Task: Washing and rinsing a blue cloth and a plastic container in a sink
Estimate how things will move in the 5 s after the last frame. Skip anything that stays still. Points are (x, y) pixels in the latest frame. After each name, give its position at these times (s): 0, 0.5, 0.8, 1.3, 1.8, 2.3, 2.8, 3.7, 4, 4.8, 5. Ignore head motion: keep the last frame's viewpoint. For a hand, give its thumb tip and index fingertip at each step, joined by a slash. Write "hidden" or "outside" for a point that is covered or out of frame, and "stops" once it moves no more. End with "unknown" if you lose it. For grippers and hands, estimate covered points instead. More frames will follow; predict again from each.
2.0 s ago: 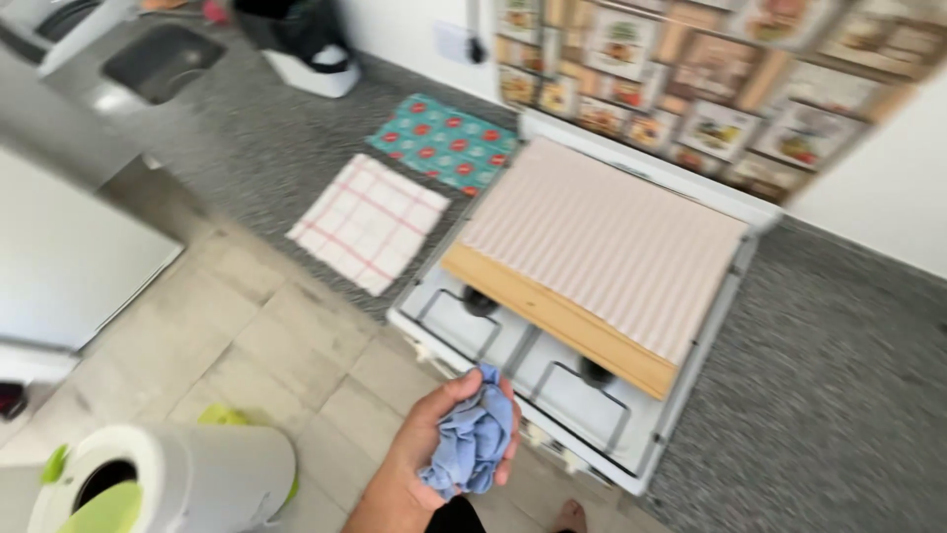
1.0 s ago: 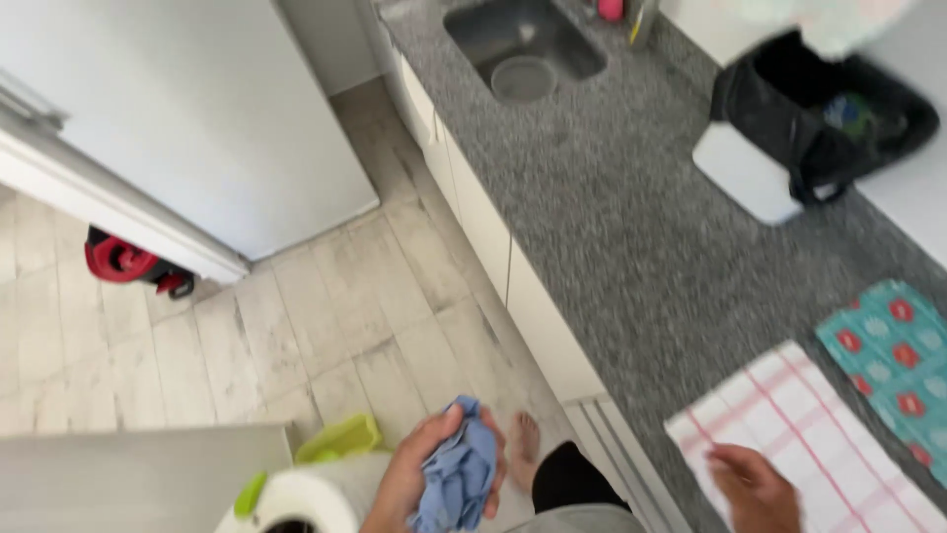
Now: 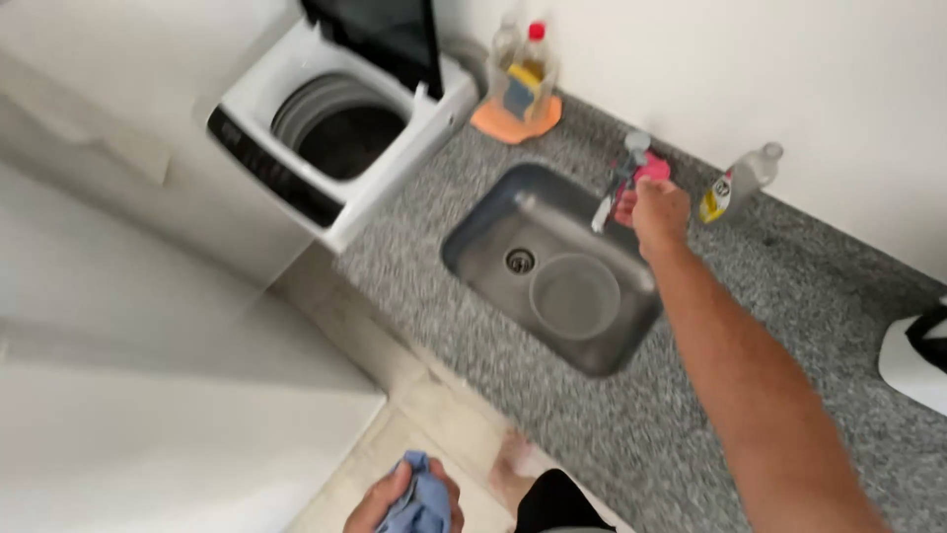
blue cloth: (417, 500) (432, 304) (453, 243) (491, 245) (522, 275) (563, 301) (570, 315) (577, 329) (581, 299) (575, 296) (581, 305)
left hand: (402, 461)/(438, 466) (446, 264)/(469, 285) (478, 211)/(488, 237) (516, 217)/(523, 242) (542, 249)/(546, 268) (581, 273)/(582, 288) (572, 317)/(581, 302) (576, 303)/(584, 284) (576, 313)/(577, 299) (573, 296)/(574, 293) (577, 294)/(578, 289)
right hand: (641, 179)/(632, 183) (641, 162)/(630, 166) (648, 158)/(637, 163) (650, 159)/(639, 164) (654, 165)/(645, 171) (577, 273)/(577, 298) (572, 296)/(578, 302) (598, 303)/(597, 314) (585, 285)/(582, 298) (590, 297)/(596, 293) (599, 303)/(600, 297)

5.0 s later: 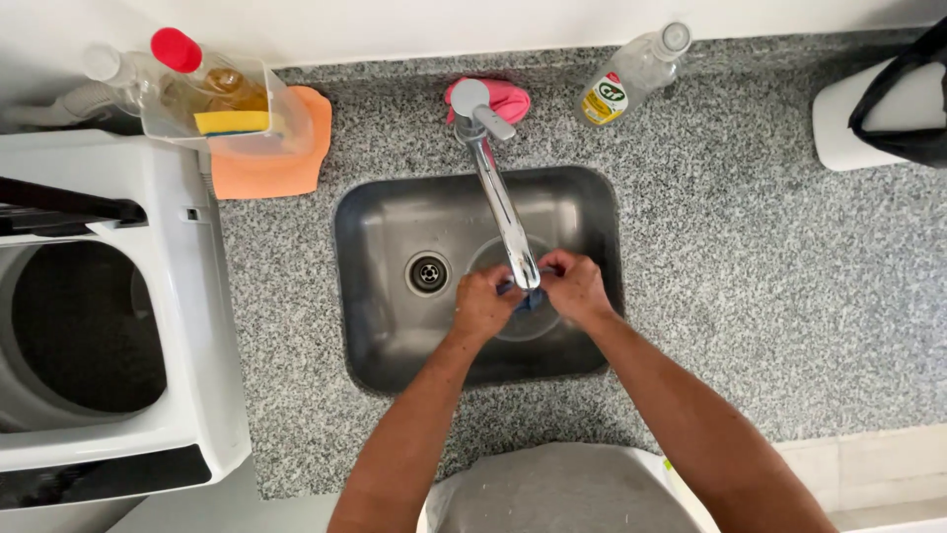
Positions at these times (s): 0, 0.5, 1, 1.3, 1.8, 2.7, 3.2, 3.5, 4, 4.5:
blue cloth: (528, 295) (538, 292) (549, 292) (565, 289) (574, 289) (521, 295) (531, 285) (538, 278) (518, 290) (525, 296)
left hand: (518, 291)/(513, 282) (505, 283)/(501, 284) (522, 307)/(512, 301) (513, 302)/(507, 298) (497, 314)/(490, 305) (513, 287)/(514, 276) (504, 278)/(509, 285) (499, 282)/(499, 286) (522, 294)/(523, 280) (531, 303)/(528, 292)
right hand: (541, 275)/(536, 266) (553, 279)/(558, 265) (574, 267)/(589, 263) (596, 280)/(620, 279) (656, 264)/(648, 255) (532, 296)/(527, 296) (524, 283)/(526, 288) (564, 281)/(558, 269) (531, 290)/(529, 284) (533, 308)/(530, 285)

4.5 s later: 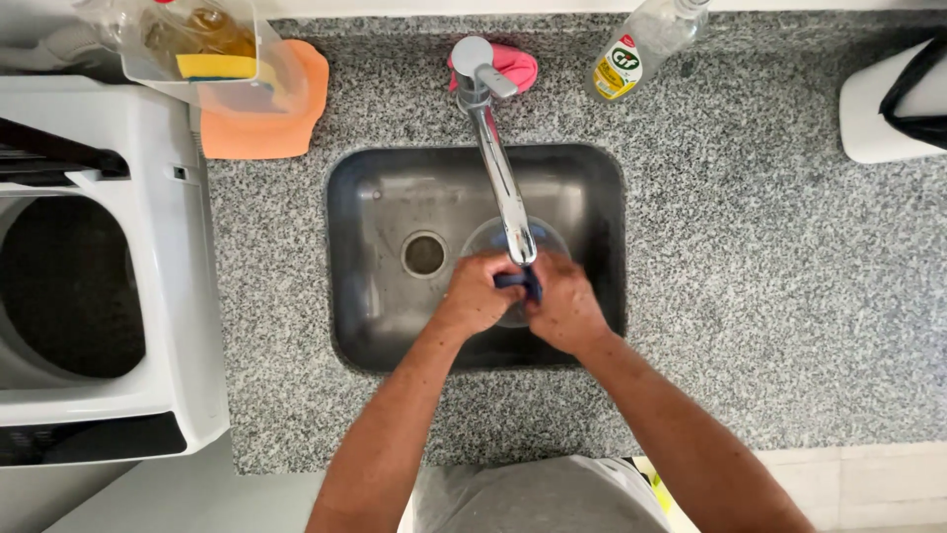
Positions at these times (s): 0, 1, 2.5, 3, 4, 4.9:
blue cloth: (521, 281) (529, 297) (556, 294) (572, 304) (516, 279) (559, 265)
left hand: (526, 289)/(524, 277) (542, 253)/(534, 259) (495, 307)/(495, 305) (509, 315)/(508, 317) (503, 269)/(509, 264) (522, 283)/(517, 281)
right hand: (528, 294)/(527, 270) (548, 279)/(544, 277) (642, 300)/(651, 288) (688, 315)/(698, 299) (533, 280)/(529, 280) (613, 248)/(605, 233)

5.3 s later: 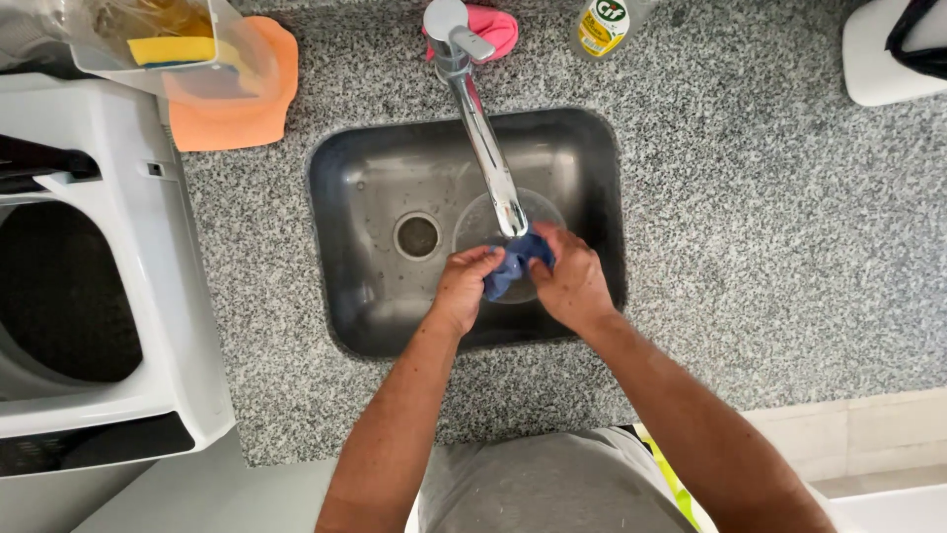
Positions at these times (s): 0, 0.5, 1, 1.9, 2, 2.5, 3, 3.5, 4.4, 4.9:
blue cloth: (518, 262) (518, 252) (511, 256) (512, 268) (514, 270) (535, 255) (537, 260) (531, 262) (522, 264) (560, 318)
left hand: (508, 249)/(509, 255) (505, 250)/(505, 258) (489, 246)/(489, 255) (519, 284)/(530, 275) (507, 293)/(514, 274) (471, 282)/(459, 272) (503, 278)/(488, 290) (500, 242)/(507, 244) (484, 278)/(477, 270) (518, 327)/(523, 320)
right hand: (532, 260)/(531, 231) (515, 266)/(519, 261) (563, 238)/(561, 238) (535, 270)/(522, 260) (549, 261)/(547, 251) (602, 250)/(601, 239) (611, 265)/(593, 231) (517, 260)/(506, 255) (590, 276)/(569, 257) (655, 308)/(640, 285)

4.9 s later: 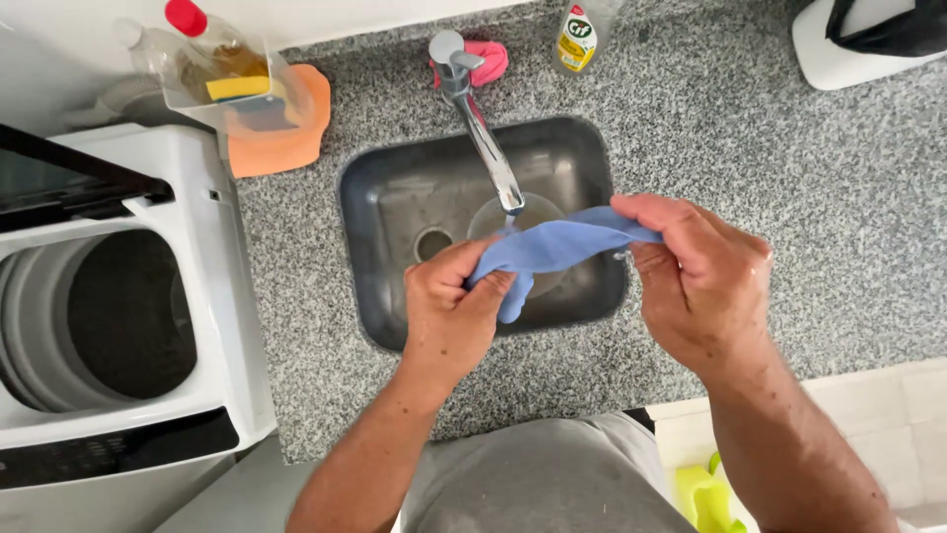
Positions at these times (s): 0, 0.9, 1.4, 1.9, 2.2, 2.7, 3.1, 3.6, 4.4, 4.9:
blue cloth: (550, 246) (532, 249) (527, 250) (560, 228) (549, 227) (538, 238) (532, 244) (526, 250) (559, 243) (518, 243)
left hand: (517, 263)/(521, 255) (516, 259)/(517, 263) (520, 254)/(508, 265) (538, 241)/(497, 274) (527, 243)/(494, 267) (518, 259)/(519, 264) (518, 258)/(516, 257) (536, 247)/(536, 246) (499, 229)/(524, 251) (511, 217)/(511, 207)
right hand: (627, 223)/(611, 204) (525, 267)/(526, 271) (553, 252)/(544, 249) (595, 215)/(589, 200) (584, 215)/(574, 196) (532, 259)/(532, 262) (532, 252)/(534, 246) (529, 279)/(534, 243) (582, 219)/(556, 204) (522, 260)/(525, 258)

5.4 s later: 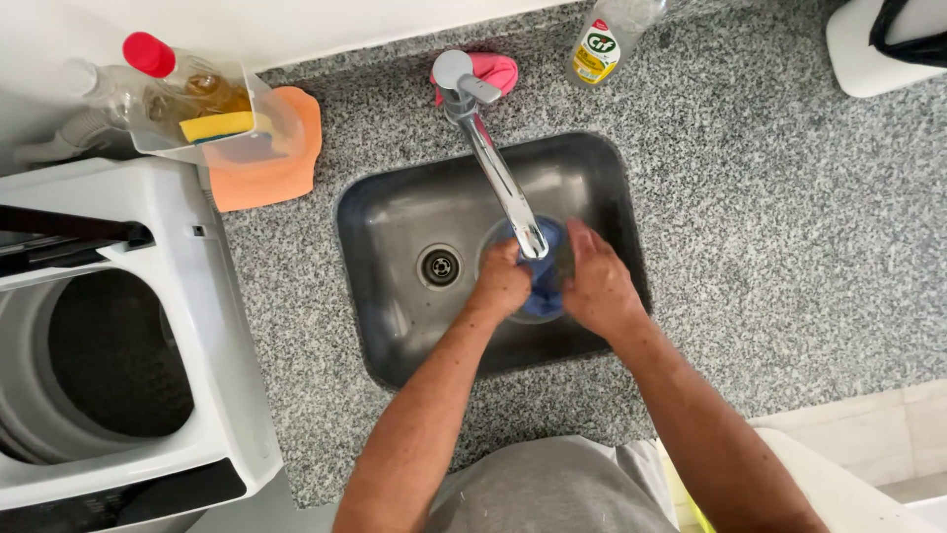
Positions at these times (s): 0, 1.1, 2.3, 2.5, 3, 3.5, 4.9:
blue cloth: (542, 272) (549, 266) (527, 279) (526, 282) (533, 297) (557, 309) (526, 267)
left hand: (529, 258)/(542, 251) (522, 273)/(528, 260) (536, 279)/(530, 252) (533, 280)/(530, 256) (533, 313)/(533, 281) (556, 319)/(554, 293) (506, 247)/(499, 261)
right hand: (568, 277)/(566, 225) (563, 276)/(573, 233) (519, 271)/(522, 263) (520, 268)/(522, 263) (519, 245)/(516, 252) (468, 250)/(472, 253) (544, 278)/(543, 275)

